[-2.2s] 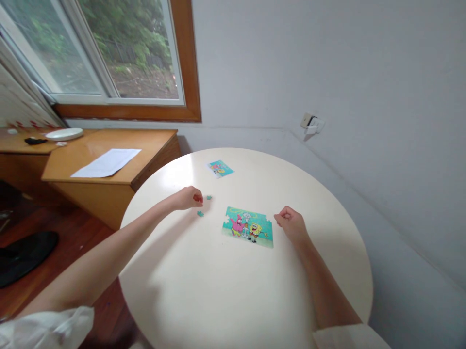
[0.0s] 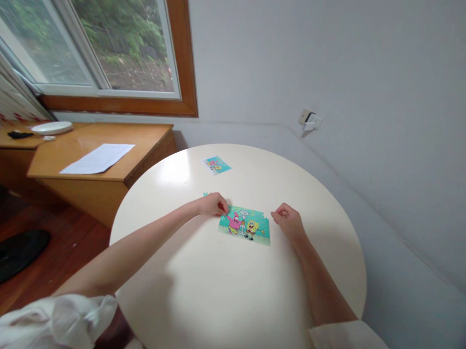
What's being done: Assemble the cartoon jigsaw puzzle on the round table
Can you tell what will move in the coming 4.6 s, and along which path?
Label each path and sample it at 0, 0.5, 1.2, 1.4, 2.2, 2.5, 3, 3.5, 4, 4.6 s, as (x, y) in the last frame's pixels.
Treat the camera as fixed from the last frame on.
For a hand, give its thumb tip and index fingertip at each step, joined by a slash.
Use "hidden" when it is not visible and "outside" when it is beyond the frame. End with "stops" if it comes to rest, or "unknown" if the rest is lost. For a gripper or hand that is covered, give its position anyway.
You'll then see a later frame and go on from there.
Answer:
small turquoise puzzle piece: (205, 194) (205, 194) (206, 190) (206, 193) (246, 210) (264, 207) (266, 214) stops
left hand: (224, 215)/(226, 216) (223, 218)/(225, 214) (205, 195)/(206, 194) (205, 195)/(206, 194) (248, 208)/(243, 209) (244, 217)/(244, 219) (236, 257)/(245, 243) (236, 256)/(243, 237) unknown
right hand: (272, 213)/(278, 216) (272, 213)/(278, 216) (271, 212)/(277, 216) (271, 210)/(278, 215) (244, 212)/(244, 212) (264, 207)/(262, 208) (267, 214)/(266, 214) (266, 217)/(267, 217) (265, 216)/(265, 216) (268, 215)/(263, 213)

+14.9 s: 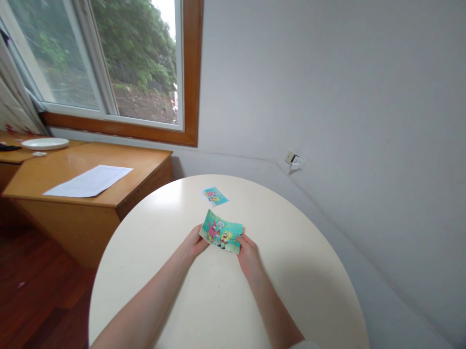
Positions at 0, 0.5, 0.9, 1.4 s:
cartoon jigsaw puzzle: (221, 234) (213, 229) stops
left hand: (213, 225)/(217, 219) (210, 218)/(217, 220) (208, 218)/(217, 215) (196, 212)/(213, 213)

